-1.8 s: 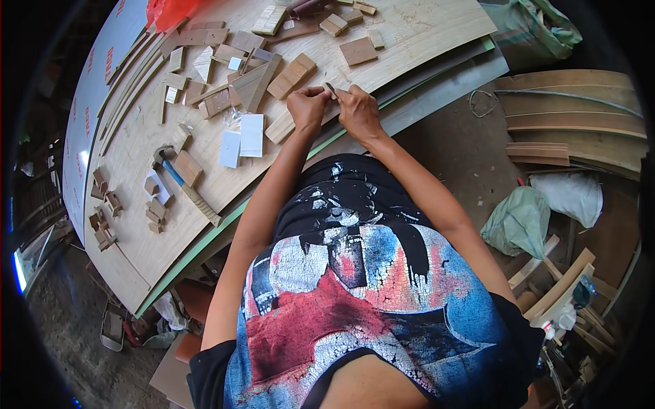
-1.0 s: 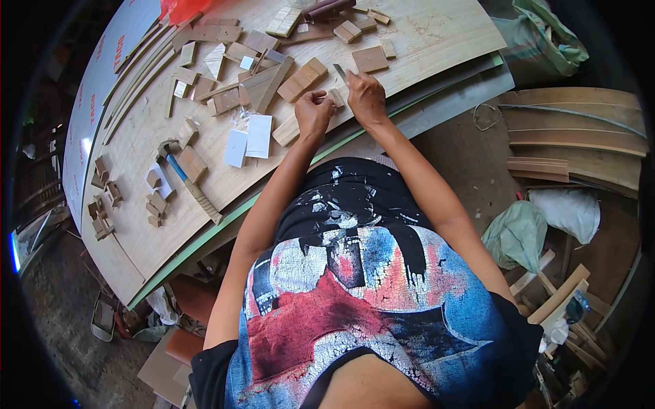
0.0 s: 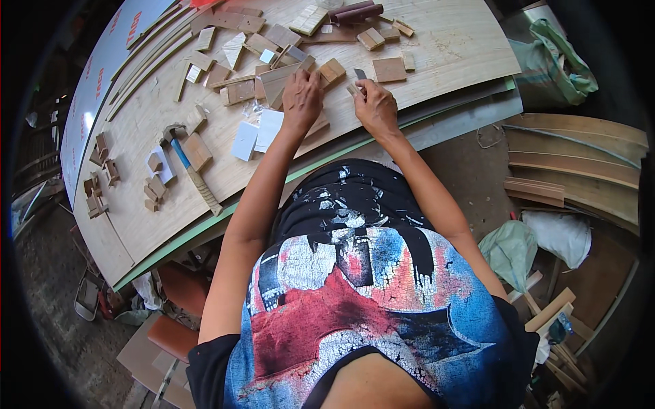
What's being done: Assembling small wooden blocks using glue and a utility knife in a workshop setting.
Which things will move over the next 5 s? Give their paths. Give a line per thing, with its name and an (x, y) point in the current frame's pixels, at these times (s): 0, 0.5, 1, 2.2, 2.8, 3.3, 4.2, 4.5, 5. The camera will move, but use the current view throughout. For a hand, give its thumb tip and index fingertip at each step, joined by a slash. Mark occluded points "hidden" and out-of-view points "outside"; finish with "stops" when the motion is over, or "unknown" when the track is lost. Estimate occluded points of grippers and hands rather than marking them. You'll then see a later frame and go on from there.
utility knife blade: (360, 75) (362, 78) (368, 105) stops
long glued wooden block: (326, 76) (329, 76) (344, 77) (342, 86) (342, 86) (343, 87) (345, 88) (344, 89) (307, 102)
small pale wooden piece: (353, 90) (356, 86) (370, 70) (351, 80) (352, 82) (357, 83) (357, 85) (355, 86) (342, 89)
left hand: (322, 91)/(319, 73) (321, 92)/(341, 71) (349, 91)/(348, 66) (353, 99)/(340, 78) (349, 100)/(336, 79) (345, 101)/(337, 76) (346, 105)/(338, 79) (346, 109)/(336, 82) (340, 91)/(336, 92)
right hand: (355, 96)/(359, 85) (359, 92)/(364, 80) (370, 77)/(379, 71) (359, 88)/(354, 77) (358, 96)/(352, 74) (358, 103)/(353, 76) (355, 100)/(348, 63) (353, 102)/(346, 66) (346, 85)/(342, 72)

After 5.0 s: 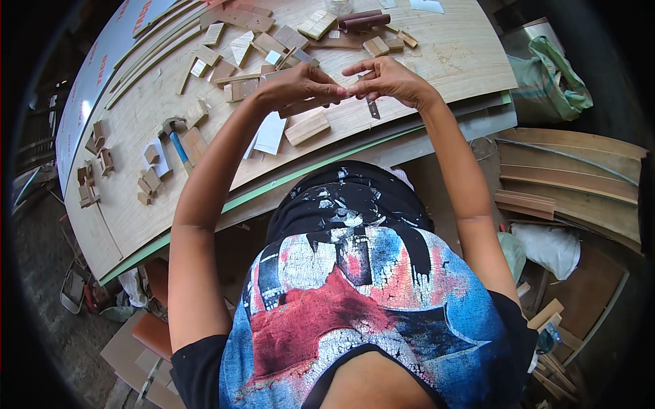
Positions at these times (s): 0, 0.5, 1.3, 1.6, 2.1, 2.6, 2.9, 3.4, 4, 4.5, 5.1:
long glued wooden block: (310, 103) (314, 101) (334, 75) (333, 75) (332, 79) (335, 80) (338, 85) (341, 87) (333, 87) stops
small pale wooden piece: (346, 93) (346, 89) (351, 67) (350, 67) (351, 72) (354, 78) (351, 82) stops
left hand: (345, 95)/(340, 96) (336, 88)/(332, 95) (344, 84)/(341, 62) (343, 84)/(340, 63) (344, 88)/(332, 57) (348, 94)/(348, 70) (349, 94)/(349, 77) (348, 94)/(336, 61) (329, 104)/(318, 75) stops
right hand: (351, 90)/(347, 77) (344, 79)/(344, 82) (355, 80)/(356, 50) (353, 81)/(354, 50) (347, 84)/(360, 47) (349, 88)/(353, 73) (353, 88)/(351, 79) (354, 87)/(354, 79) (351, 91)/(351, 71) (353, 88)/(348, 68) (350, 91)/(344, 74)

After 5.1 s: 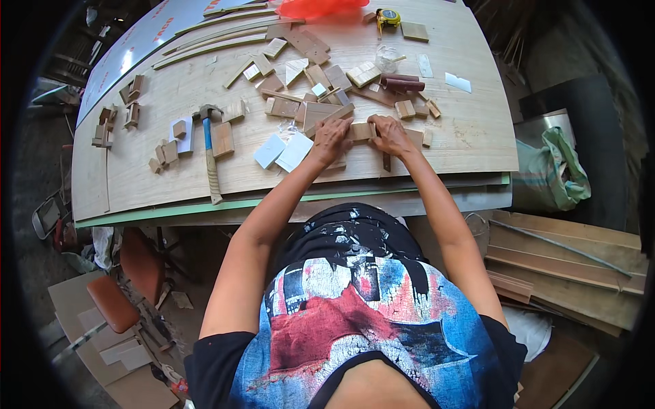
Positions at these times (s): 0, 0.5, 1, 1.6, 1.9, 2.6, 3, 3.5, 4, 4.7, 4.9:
small pale wooden piece: (372, 130) (373, 125) hidden hidden hidden (381, 130) (381, 130) (381, 130) (381, 130) (381, 130) (388, 134)
triangular wooden roof assembly: (321, 115) (321, 115) (321, 115) (321, 115) (326, 116) (350, 110) (356, 122) stops
left hand: (350, 143)/(352, 119) (348, 139)/(347, 116) (348, 140)/(345, 114) (281, 138)/(278, 126) (313, 128)/(305, 118) (332, 121)/(333, 111) (334, 130)/(340, 117) (330, 135)/(334, 124) (327, 134)/(330, 125) stops
right hand: (371, 140)/(370, 124) (370, 135)/(369, 113) (366, 132)/(366, 115) (343, 117)/(347, 111) (357, 107)/(362, 97) (388, 108)/(386, 98) (392, 125)/(394, 116) (390, 129)/(392, 117) (387, 129)/(389, 117) (384, 130)/(388, 118) (387, 134)/(393, 129)

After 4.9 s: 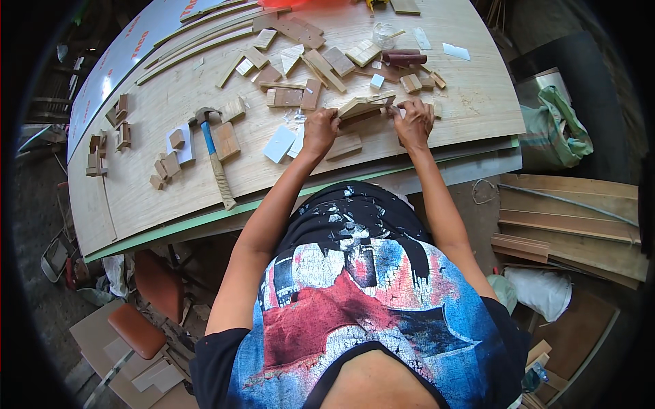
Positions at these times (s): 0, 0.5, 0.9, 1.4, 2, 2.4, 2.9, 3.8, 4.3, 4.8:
right hand: (395, 112)/(401, 106) (390, 116)/(397, 112) (392, 113)/(396, 110) (390, 114)/(396, 112) (388, 114)/(392, 114) (387, 115)/(388, 114) (388, 114)/(390, 113) (391, 112)/(393, 99) (399, 111)/(398, 98) (426, 90)/(426, 78)

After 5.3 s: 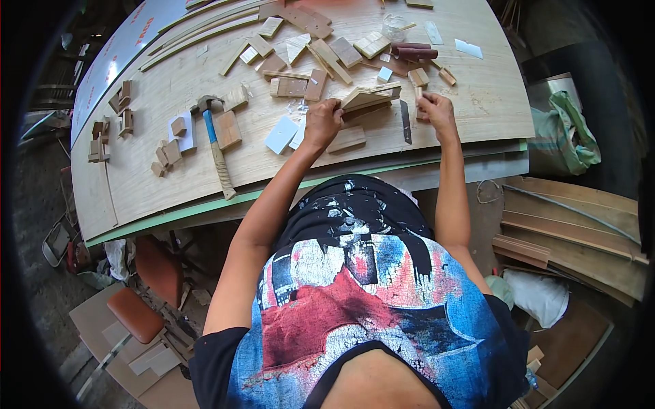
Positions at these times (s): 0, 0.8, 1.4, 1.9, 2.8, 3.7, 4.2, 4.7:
small flat tan wooden piece: (419, 95) (399, 105) (390, 96) (388, 96) (391, 97) hidden hidden hidden
right hand: (417, 99)/(418, 98) (400, 107)/(404, 106) (391, 97)/(395, 98) (387, 99)/(391, 96) (390, 102)/(391, 96) (392, 101)/(392, 90) stops

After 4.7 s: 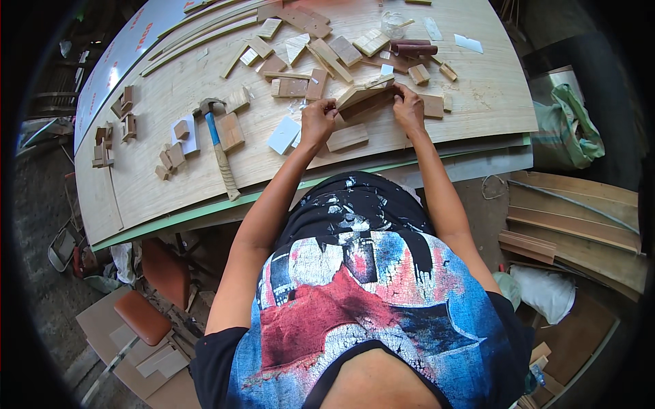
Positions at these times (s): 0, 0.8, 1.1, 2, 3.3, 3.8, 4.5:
triangular wooden roof assembly: (363, 92) (362, 96) (363, 92) (323, 81) (326, 95) (330, 98) (319, 102)
small white-topped cube: (387, 70) (387, 70) (387, 70) (387, 70) (387, 70) (375, 62) (336, 73)
left hand: (334, 111)/(334, 102) (339, 115)/(331, 97) (348, 123)/(328, 86) (312, 88)/(309, 91) (305, 105)/(301, 102) (312, 110)/(307, 106) (304, 112)/(299, 107)
right hand: (396, 96)/(394, 83) (387, 101)/(394, 86) (388, 100)/(395, 85) (394, 98)/(399, 84) (389, 71)/(402, 69) (386, 60)/(384, 63) (335, 80)/(352, 63)

